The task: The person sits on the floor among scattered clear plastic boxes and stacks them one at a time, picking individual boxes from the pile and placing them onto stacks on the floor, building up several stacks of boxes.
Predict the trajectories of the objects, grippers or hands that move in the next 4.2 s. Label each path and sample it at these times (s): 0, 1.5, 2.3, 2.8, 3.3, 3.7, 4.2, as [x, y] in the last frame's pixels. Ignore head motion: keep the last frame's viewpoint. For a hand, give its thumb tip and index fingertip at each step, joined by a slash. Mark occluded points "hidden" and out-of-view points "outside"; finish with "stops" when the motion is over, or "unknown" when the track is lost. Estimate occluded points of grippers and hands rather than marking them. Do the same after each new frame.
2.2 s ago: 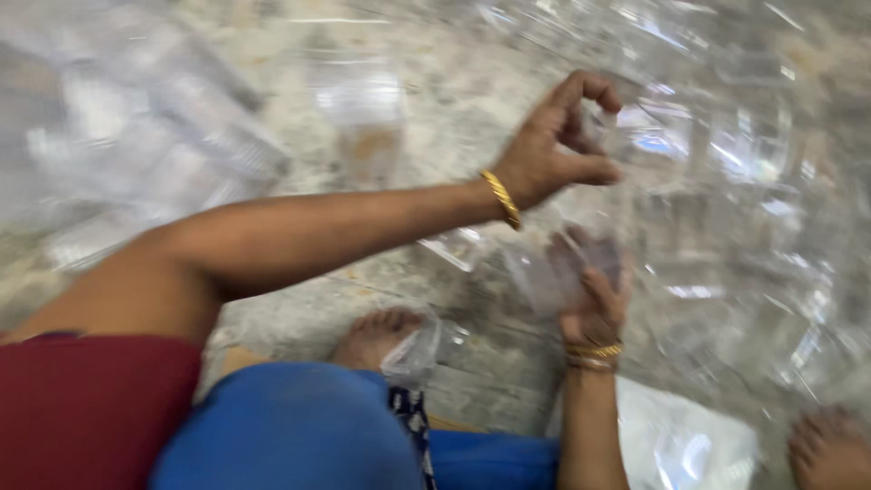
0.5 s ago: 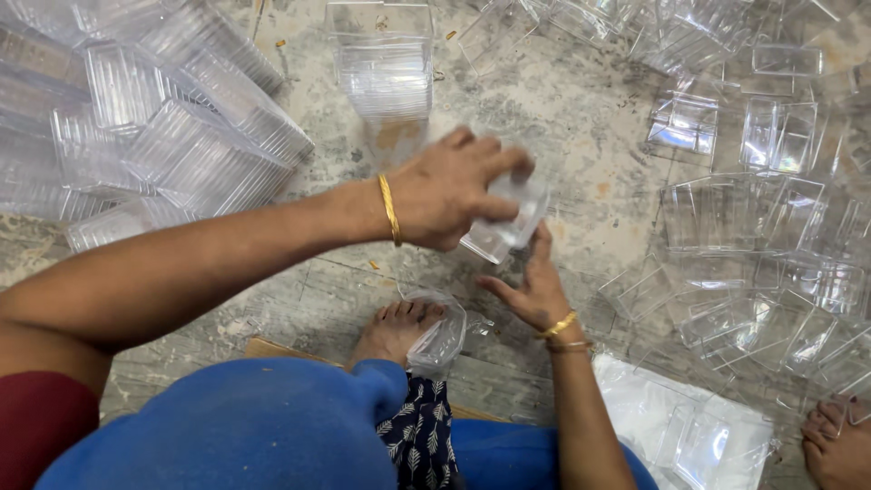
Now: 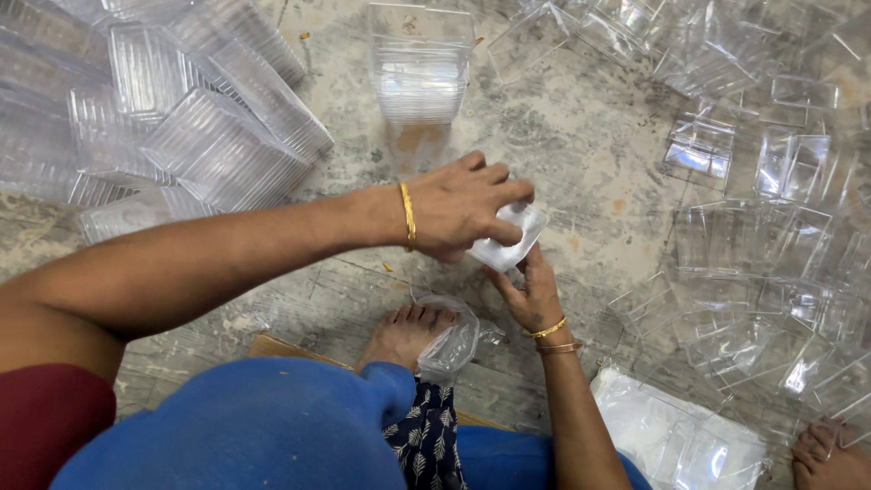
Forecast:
stack of clear plastic boxes: hidden hidden [714, 83] [696, 77] [671, 69] [544, 269] [540, 266]
left hand: [469, 245]/[499, 243] [439, 212]/[443, 189] [433, 339]/[439, 319] unknown
right hand: [489, 270]/[509, 235] [583, 321]/[662, 279] [686, 225]/[797, 221] [694, 123]/[726, 136] [744, 258]/[747, 258] [561, 298]/[577, 253] [577, 289]/[586, 247]

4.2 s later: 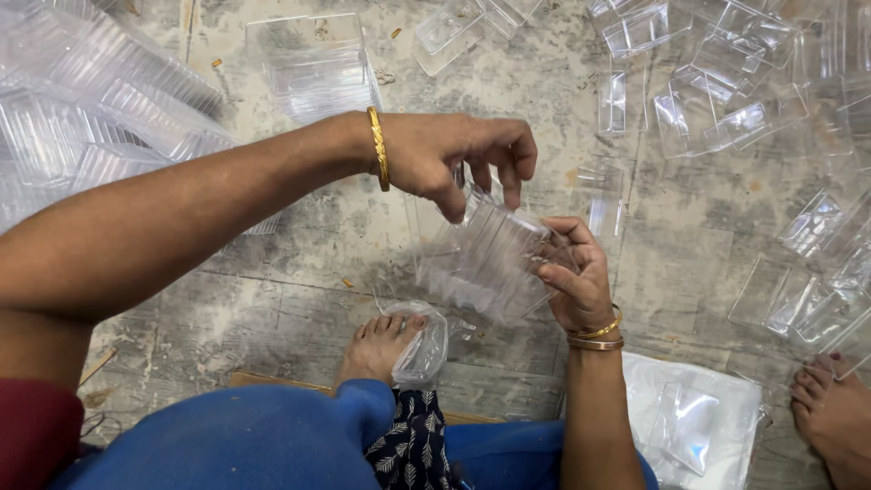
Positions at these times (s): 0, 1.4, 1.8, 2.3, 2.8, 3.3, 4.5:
stack of clear plastic boxes: [487, 256] [526, 255] [477, 271] [376, 243] stops
nested clear plastic boxes: hidden hidden [519, 212] [501, 220] [552, 238] [577, 237] [623, 239]
clear plastic box: hidden hidden [431, 190] [431, 190] [446, 178] [569, 220] hidden
left hand: [449, 221]/[518, 176] [479, 226]/[470, 204] [479, 294]/[475, 255] [398, 264]/[403, 235] [462, 179]/[510, 133] [548, 256]/[536, 248] [654, 144]/[655, 115]
right hand: [536, 270]/[542, 224] [554, 260]/[563, 202] [492, 266]/[500, 209] [487, 265]/[500, 204] [547, 239]/[579, 192] [572, 246]/[613, 192] [651, 234]/[667, 207]

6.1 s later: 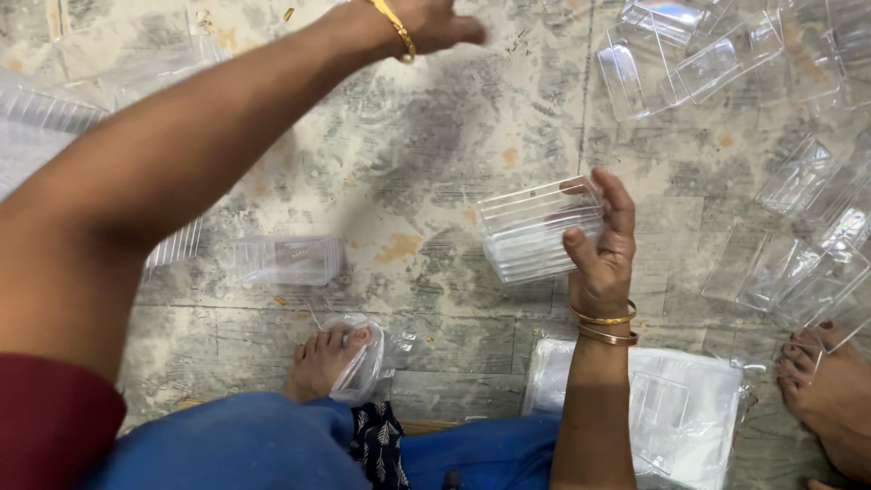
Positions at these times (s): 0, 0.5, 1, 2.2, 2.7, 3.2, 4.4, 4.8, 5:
nested clear plastic boxes: [540, 230] [510, 225] [520, 214] [327, 236] [316, 228] [328, 243] hidden hidden hidden
clear plastic box: [328, 19] [328, 19] [389, 21] hidden hidden hidden hidden hidden hidden
clear plastic box: hidden hidden hidden [380, 66] [380, 66] [380, 66] [380, 66] [472, 95] [547, 169]
left hand: [494, 48]/[468, 16] [541, 195]/[555, 98] [460, 49]/outside [285, 274]/[308, 262] [279, 260]/[270, 234] [306, 224]/[310, 209] [187, 214]/[134, 182] outside outside
right hand: [565, 232]/[601, 174] [531, 235]/[581, 167] [555, 206]/[580, 154] [363, 251]/[363, 203] [364, 259]/[362, 209] [310, 284]/[324, 203] [301, 167]/[313, 109] [468, 129]/[468, 70] [518, 188]/[558, 162]

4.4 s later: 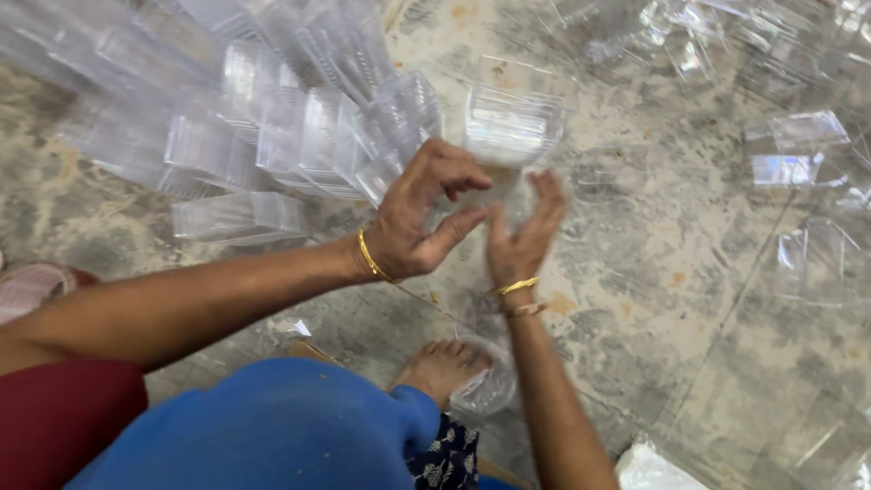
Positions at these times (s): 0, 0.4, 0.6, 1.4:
clear plastic box: [611, 167] [646, 218] [690, 305] [754, 356]
left hand: [482, 214]/[484, 179] [624, 70]/[651, 32] [597, 102]/[606, 71] [686, 207]/[735, 160]
right hand: [495, 204]/[540, 170] [618, 238]/[644, 196] [648, 306]/[690, 302] [702, 342]/[750, 331]

